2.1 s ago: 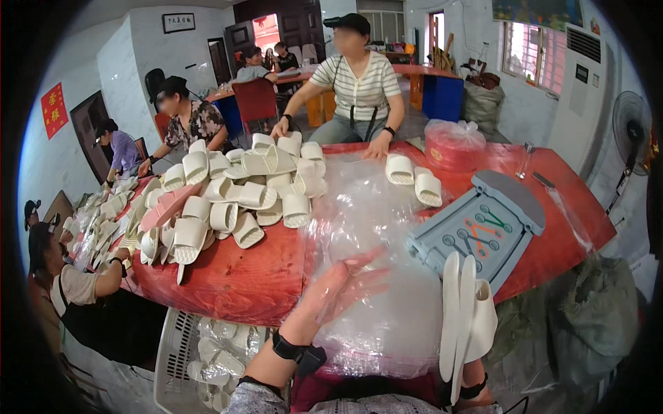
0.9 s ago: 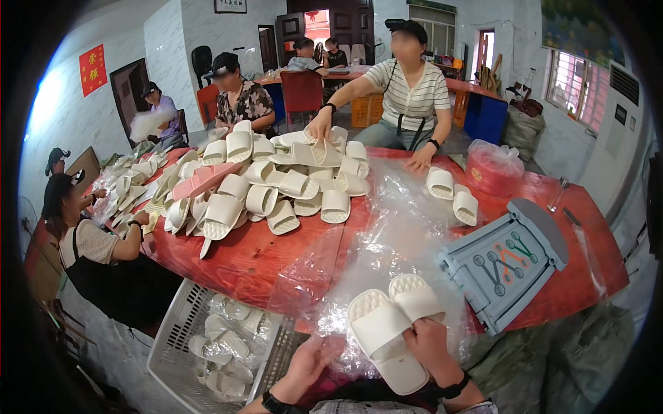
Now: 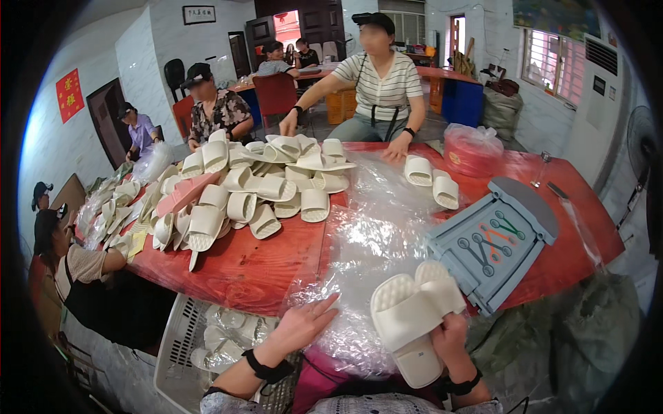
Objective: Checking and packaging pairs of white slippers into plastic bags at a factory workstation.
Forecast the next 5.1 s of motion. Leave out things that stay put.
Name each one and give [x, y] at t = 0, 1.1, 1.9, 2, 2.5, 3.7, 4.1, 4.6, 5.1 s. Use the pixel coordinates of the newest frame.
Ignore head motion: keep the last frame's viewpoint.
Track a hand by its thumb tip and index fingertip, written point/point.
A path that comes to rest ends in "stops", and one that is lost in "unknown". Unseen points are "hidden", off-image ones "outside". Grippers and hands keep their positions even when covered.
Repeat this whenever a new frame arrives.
pair of white slippers: [416, 319] [409, 344] [418, 321] [414, 326] [407, 334] [402, 301] [392, 296] [395, 275] [372, 267]
clear plastic bag: [357, 285] [385, 249] [373, 238] [367, 242] [370, 265] [383, 280] [370, 262] [387, 278] [377, 283]
left hand: [323, 325]/[336, 312] [381, 290]/[389, 283] [381, 296]/[389, 290] [382, 298]/[390, 293] [388, 299]/[390, 274] [418, 313]/[434, 294] [412, 302]/[431, 281] [423, 348]/[449, 329] [363, 337]/[368, 304]
right hand: [426, 322]/[430, 313] [420, 353]/[422, 338] [425, 318]/[431, 314] [422, 323]/[430, 320] [409, 338]/[418, 333] [405, 305]/[412, 298] [397, 299]/[399, 289] [396, 266]/[405, 272] [390, 345]/[388, 317]

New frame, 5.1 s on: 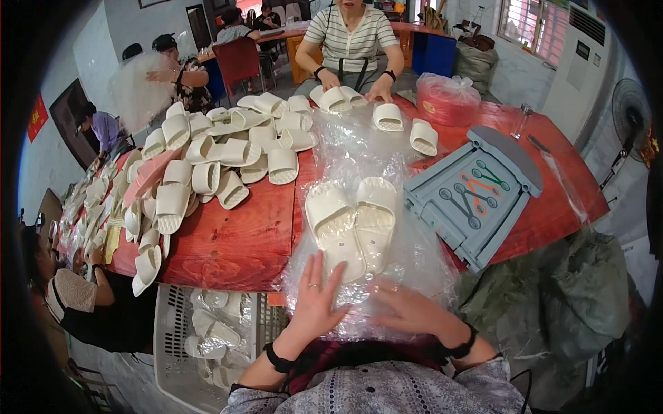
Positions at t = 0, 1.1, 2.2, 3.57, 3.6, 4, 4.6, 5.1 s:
left hand: [349, 303]/[350, 267] [333, 272]/[305, 242] [340, 310]/[335, 275] [306, 296]/[325, 287] [306, 296]/[325, 288] [307, 295]/[325, 287] [306, 315]/[328, 290] [322, 315]/[328, 286]
right hand: [380, 310]/[374, 280] [399, 237]/[407, 210] [435, 239]/[437, 230] [441, 286]/[432, 284] [443, 286]/[434, 285] [446, 288]/[438, 286] [435, 291]/[425, 284] [449, 262]/[430, 272]

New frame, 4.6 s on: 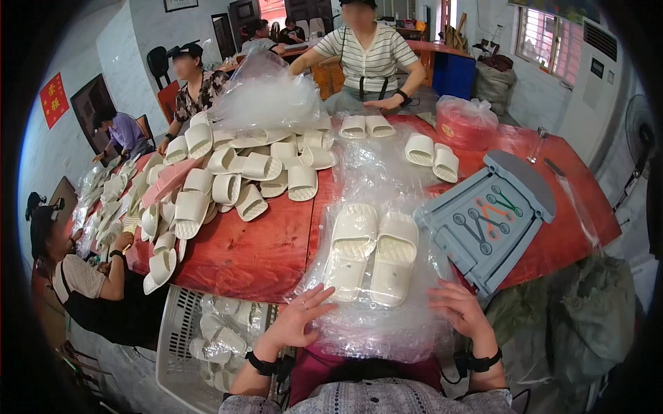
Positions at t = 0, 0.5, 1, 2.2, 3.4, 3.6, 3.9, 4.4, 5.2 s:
clear plastic bag: [373, 269] [372, 268] [371, 268] [374, 264] [373, 262] [375, 261] [376, 262] [380, 258] [388, 257]
left hand: [313, 329]/[336, 306] [328, 330]/[336, 303] [327, 308]/[335, 300] [358, 305]/[364, 285] [348, 292]/[320, 269] [347, 290]/[324, 270] [349, 286]/[328, 275] [353, 282]/[333, 273] [352, 292]/[349, 266]
right hand: [441, 313]/[431, 306] [455, 286]/[436, 295] [433, 308]/[429, 297] [425, 289]/[435, 260] [413, 298]/[429, 272] [413, 298]/[429, 272] [413, 299]/[429, 273] [411, 298]/[428, 273] [418, 303]/[433, 266]

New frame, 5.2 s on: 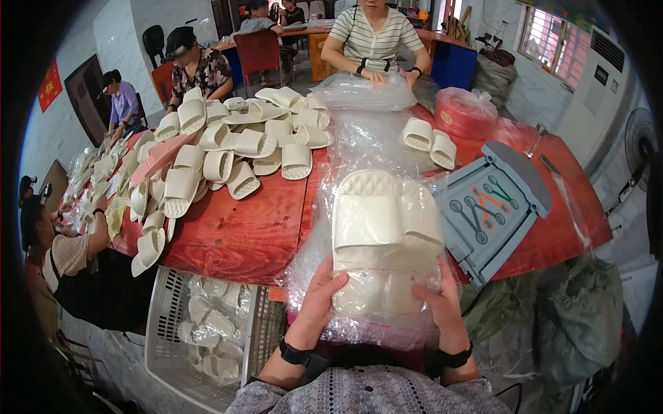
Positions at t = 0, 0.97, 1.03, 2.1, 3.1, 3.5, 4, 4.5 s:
pair of white slippers: [385, 241] [289, 244] [252, 250] [209, 339] [208, 347] stops
clear plastic bag: [385, 241] [288, 245] [252, 251] [210, 337] [210, 345] stops
pair of white slippers: [149, 244] [149, 244] [149, 244] [149, 244] [154, 227] [162, 208] [364, 191] [404, 253]
left hand: [348, 275]/[345, 248] [285, 288]/[290, 271] [251, 294]/[258, 277] [210, 361]/[205, 362] [148, 231]/[150, 230] [148, 210]/[158, 199] [335, 222]/[357, 187] [379, 251]/[372, 233]
right hand: [414, 289]/[430, 252] [400, 302]/[413, 265] [398, 300]/[408, 268] [401, 293]/[406, 272] [399, 295]/[405, 278] [401, 294]/[405, 276] [404, 300]/[410, 273] [423, 283]/[434, 259]

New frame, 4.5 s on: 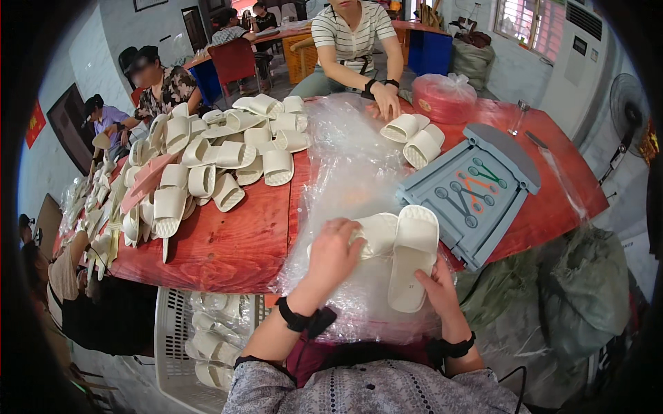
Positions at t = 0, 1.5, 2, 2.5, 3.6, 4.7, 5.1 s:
pair of white slippers: [392, 246] [374, 255] [372, 255] [389, 242] [449, 265] [400, 280] [422, 277]
clear plastic bag: hidden hidden hidden [350, 260] [368, 251] [336, 248] [338, 253]
left hand: [366, 247]/[358, 230] [340, 258]/[330, 274] [341, 262]/[333, 276] [334, 266]/[323, 253] [341, 203]/[336, 207] [304, 238]/[290, 214] [362, 294]/[355, 262]
right hand: [416, 273]/[424, 248] [407, 270]/[418, 239] [368, 260]/[386, 259] [400, 242]/[402, 249] [458, 267]/[443, 261] [406, 289]/[415, 286] [433, 279]/[435, 284]

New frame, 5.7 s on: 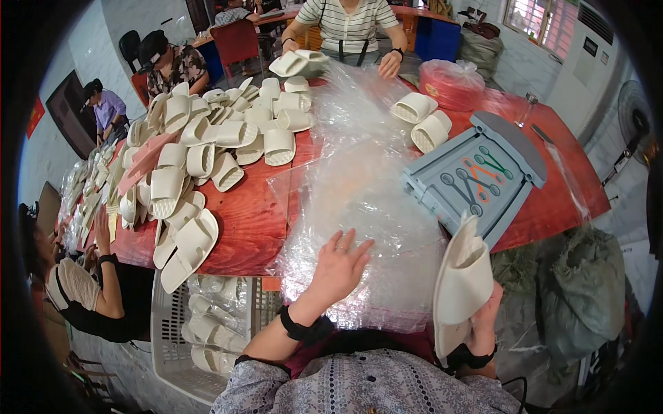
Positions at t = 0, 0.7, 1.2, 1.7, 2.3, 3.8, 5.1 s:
pair of white slippers: [462, 285] [465, 277] [466, 273] [392, 263] [409, 267] [389, 304] [358, 190]
clear plastic bag: [347, 238] [351, 233] [302, 191] [305, 233] [334, 233] [362, 222] [352, 223]
left hand: [369, 259]/[371, 241] [359, 256]/[360, 242] [315, 216]/[321, 212] [327, 281]/[340, 268] [335, 288]/[337, 257] [365, 238]/[366, 228] [391, 281]/[404, 253]
right hand: [475, 284]/[464, 278] [473, 283]/[465, 272] [477, 283]/[465, 269] [405, 271]/[409, 263] [424, 278]/[429, 274] [408, 319]/[405, 298] [356, 198]/[367, 194]

